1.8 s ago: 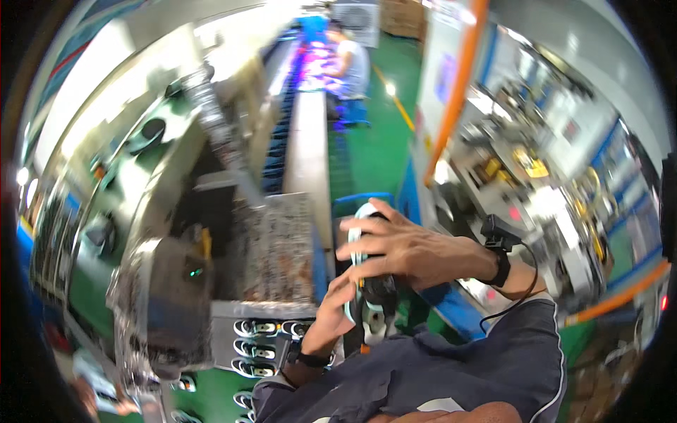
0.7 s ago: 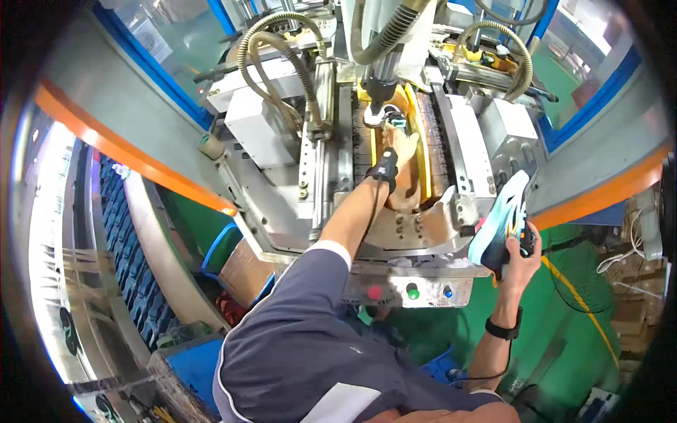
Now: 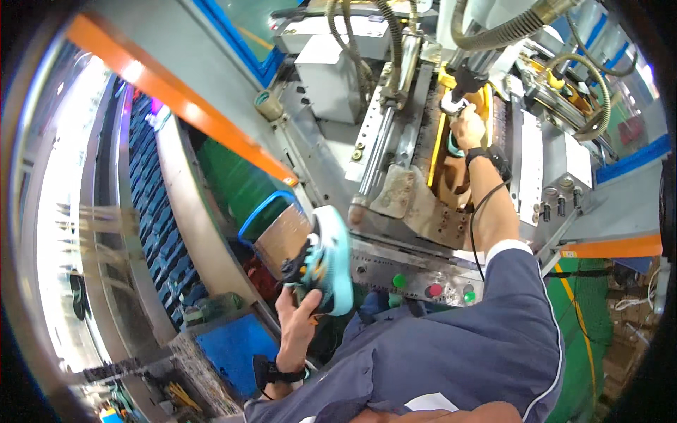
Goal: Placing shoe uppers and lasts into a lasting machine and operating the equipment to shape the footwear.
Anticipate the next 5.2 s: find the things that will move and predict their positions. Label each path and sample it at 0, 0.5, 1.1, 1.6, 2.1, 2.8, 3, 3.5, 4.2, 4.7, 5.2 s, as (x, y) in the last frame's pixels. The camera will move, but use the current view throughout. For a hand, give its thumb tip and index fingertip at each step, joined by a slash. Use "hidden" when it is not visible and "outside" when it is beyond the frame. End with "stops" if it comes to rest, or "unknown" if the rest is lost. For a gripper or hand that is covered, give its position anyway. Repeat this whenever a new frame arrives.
black and mint sneaker: (322, 264) (332, 339) outside outside outside stops
black and mint sneaker: hidden hidden (121, 404) (149, 422) outside (254, 383) (340, 324) (552, 238) (521, 122) (470, 115) (474, 124)
black and mint sneaker: hidden hidden hidden hidden hidden hidden hidden (518, 148) (471, 158) (312, 296) (340, 369)
left hand: (319, 290)/(312, 272) (335, 343)/(332, 334) (294, 421)/(294, 420) (262, 422)/(267, 422) (276, 416)/(274, 419) (245, 416)/(246, 384) (339, 354)/(327, 314) (516, 174)/(494, 152) (461, 167)/(457, 160) (319, 317)/(308, 304) (346, 374)/(343, 366)
right hand: (459, 114)/(470, 110) (386, 256)/(385, 253) (198, 321)/(192, 316) outside outside (212, 392)/(208, 368) (396, 356)/(369, 307) (557, 253)/(565, 232) (531, 114)/(537, 110) (464, 111)/(473, 101) (391, 246)/(387, 241)

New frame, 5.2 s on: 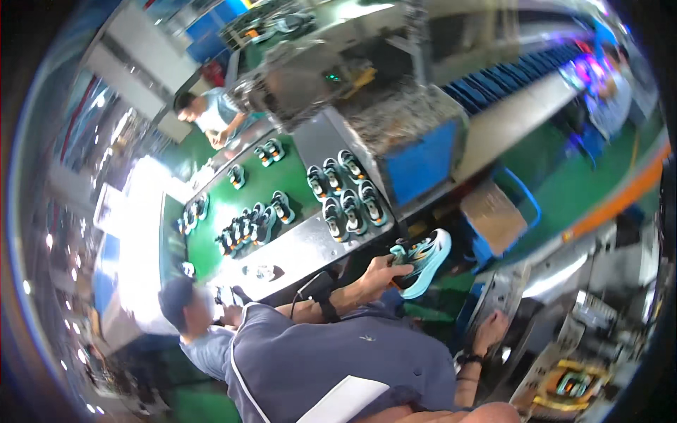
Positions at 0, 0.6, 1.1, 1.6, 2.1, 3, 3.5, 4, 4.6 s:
black and mint sneaker: (420, 263) (270, 184) (249, 161) (261, 148) hidden hidden hidden hidden hidden
black and mint sneaker: hidden (289, 27) (304, 21) (305, 16) (270, 35) outside outside (565, 387) (572, 383)
black and mint sneaker: hidden hidden hidden hidden hidden (560, 421) (571, 391) (565, 307) (448, 279)
left hand: (409, 267)/(409, 263) (278, 189)/(279, 193) (258, 168)/(252, 170) (277, 155)/(267, 157) (310, 139)/(340, 144) (524, 412)/(544, 393) (561, 393)/(569, 381) (526, 295)/(533, 285) (429, 285)/(431, 281)
right hand: (493, 314)/(497, 311) (390, 20)/(389, 11) (332, 3)/outside (335, 7)/outside (326, 30)/(304, 0) outside outside (576, 387)/(574, 394) (492, 316)/(495, 312)

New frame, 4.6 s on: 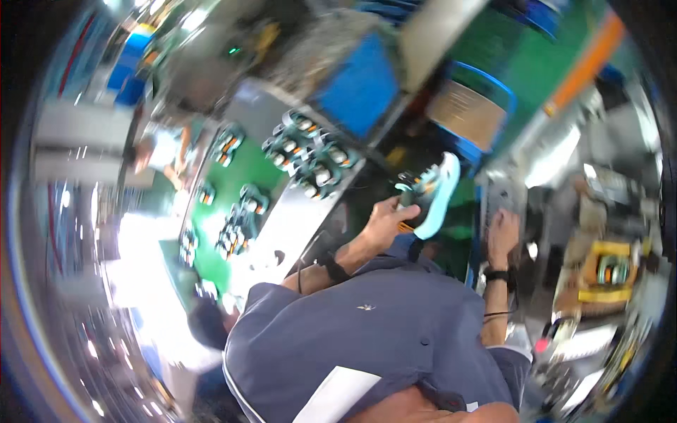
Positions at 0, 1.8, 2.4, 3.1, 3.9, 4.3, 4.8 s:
black and mint sneaker: (429, 195) (262, 163) hidden hidden hidden hidden (270, 169)
black and mint sneaker: hidden hidden (231, 39) (553, 344) (614, 308) (610, 271) (611, 272)
black and mint sneaker: hidden hidden hidden (607, 337) (609, 268) (545, 138) (409, 187)
left hand: (416, 207)/(419, 202) (275, 166)/(266, 168) (261, 45)/(297, 27) (570, 301)/(567, 296) (597, 257)/(594, 257) (499, 141)/(500, 129) (402, 195)/(402, 193)
right hand: (502, 215)/(504, 210) (167, 26)/(160, 22) (263, 75)/(245, 62) (539, 349)/(554, 350) (619, 312)/(621, 320) (617, 270)/(620, 280) (504, 213)/(506, 209)

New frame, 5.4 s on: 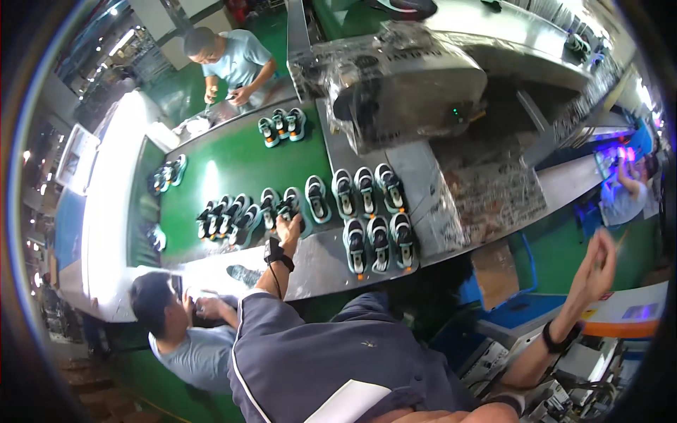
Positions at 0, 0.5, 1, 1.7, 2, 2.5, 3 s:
black and mint sneaker: (291, 207) (301, 204) (302, 198) stops
black and mint sneaker: hidden hidden (465, 4) (528, 368) outside outside outside
left hand: (298, 216)/(289, 215) (314, 217)/(296, 212) (315, 206)/(299, 195) (521, 355)/(526, 367) outside outside outside/(517, 420)

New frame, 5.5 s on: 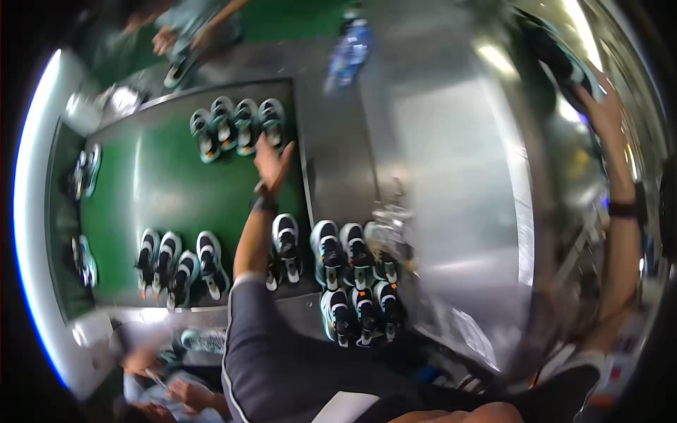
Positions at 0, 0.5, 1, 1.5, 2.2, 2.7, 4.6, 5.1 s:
black and mint sneaker: (561, 63) (576, 395) outside outside outside outside hidden hidden
black and mint sneaker: hidden hidden outside outside outside (478, 415) (292, 239) (326, 284)
left hand: (294, 140)/(272, 128) (496, 356)/(496, 360) outside outside outside (462, 409)/(460, 402) (303, 262)/(285, 249) (464, 380)/(473, 358)
right hand: (590, 91)/(596, 68) (603, 371)/(616, 357) outside outside outside outside unknown

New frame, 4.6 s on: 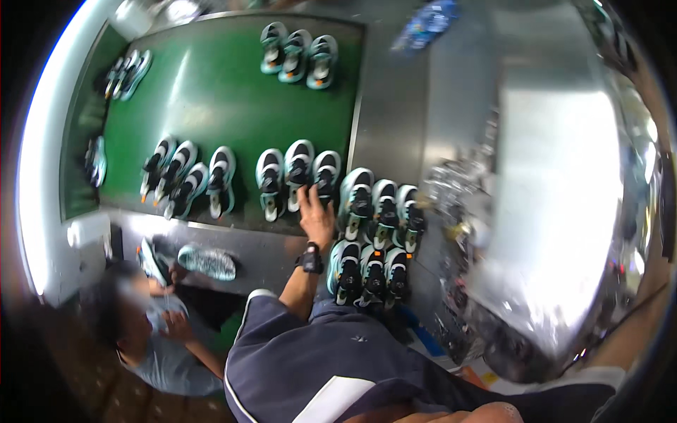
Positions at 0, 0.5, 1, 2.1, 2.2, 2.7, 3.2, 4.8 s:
black and mint sneaker: (326, 178) (348, 232) (348, 232) (348, 232) (348, 232) (348, 232) (348, 232) hidden
black and mint sneaker: hidden (580, 398) outside outside outside outside outside hidden
black and mint sneaker: hidden hidden outside outside outside outside (404, 419) (401, 277)
left hand: (329, 204)/(315, 186) (451, 373)/(464, 354) outside outside outside/(424, 422) (427, 401)/(431, 393) (382, 381)/(383, 371) (362, 254)/(366, 235)

